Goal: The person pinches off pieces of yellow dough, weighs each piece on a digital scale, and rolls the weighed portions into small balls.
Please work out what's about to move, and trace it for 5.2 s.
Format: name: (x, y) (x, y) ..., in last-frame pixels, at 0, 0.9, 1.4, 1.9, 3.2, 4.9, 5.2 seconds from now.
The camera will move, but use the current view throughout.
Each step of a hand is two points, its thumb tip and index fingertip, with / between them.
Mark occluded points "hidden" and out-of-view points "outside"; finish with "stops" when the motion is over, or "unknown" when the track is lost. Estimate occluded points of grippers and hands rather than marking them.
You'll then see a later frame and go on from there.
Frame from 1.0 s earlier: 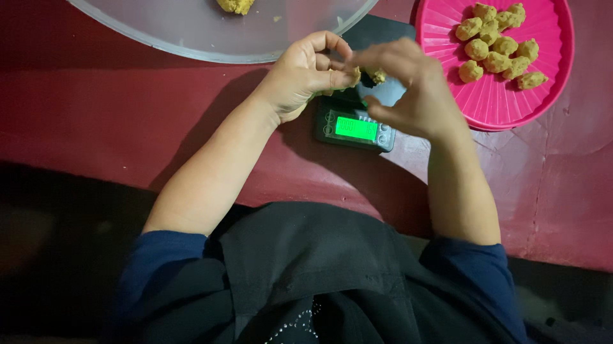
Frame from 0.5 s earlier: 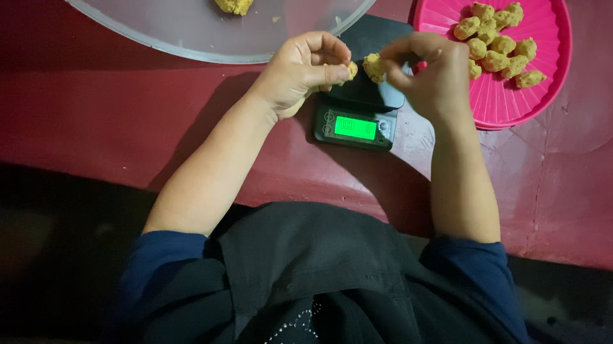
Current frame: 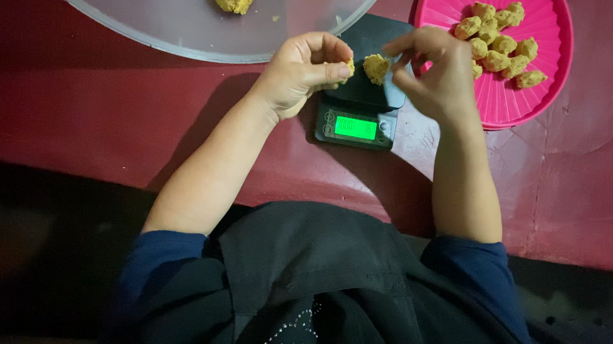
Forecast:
large yellow dough lump: (233, 5) (233, 5) (233, 5) (233, 5) outside (274, 37) (289, 29)
left hand: (352, 72)/(348, 57) (356, 79)/(354, 66) (356, 83)/(351, 70) (351, 69)/(344, 61) outside outside outside
right hand: (402, 61)/(383, 50) (373, 87)/(360, 54) (372, 74)/(366, 71) (391, 64)/(377, 42) outside outside outside

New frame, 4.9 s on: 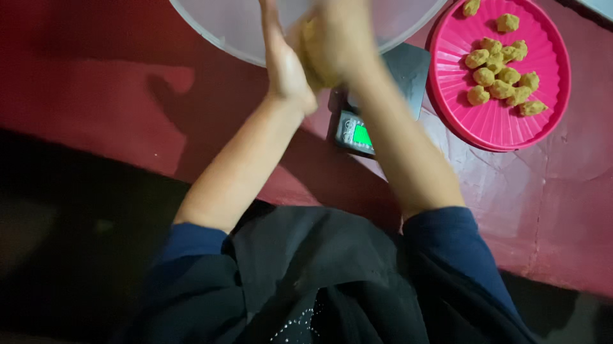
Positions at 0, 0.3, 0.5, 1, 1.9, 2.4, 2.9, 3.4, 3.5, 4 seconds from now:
large yellow dough lump: (317, 50) (329, 45) (292, 46) (300, 34) (344, 97) (354, 109) (343, 93) (359, 104) stops
short yellow dough piece: hidden hidden hidden hidden hidden (412, 95) (408, 68) stops
left hand: outside/(326, 18) outside (260, 17)/outside outside (371, 88)/(370, 87) (387, 93)/(387, 104) (370, 67)/(367, 75) (390, 81)/(391, 97) (389, 77)/(391, 95) (387, 76)/(391, 96)
right hand: (327, 0)/(330, 9) (316, 19)/(324, 15) (311, 21)/(324, 20) (322, 6)/(330, 10) (378, 86)/(368, 62) (401, 101)/(406, 85) (408, 83)/(411, 60) (398, 92)/(394, 73) (398, 93)/(394, 72) (406, 81)/(403, 77)

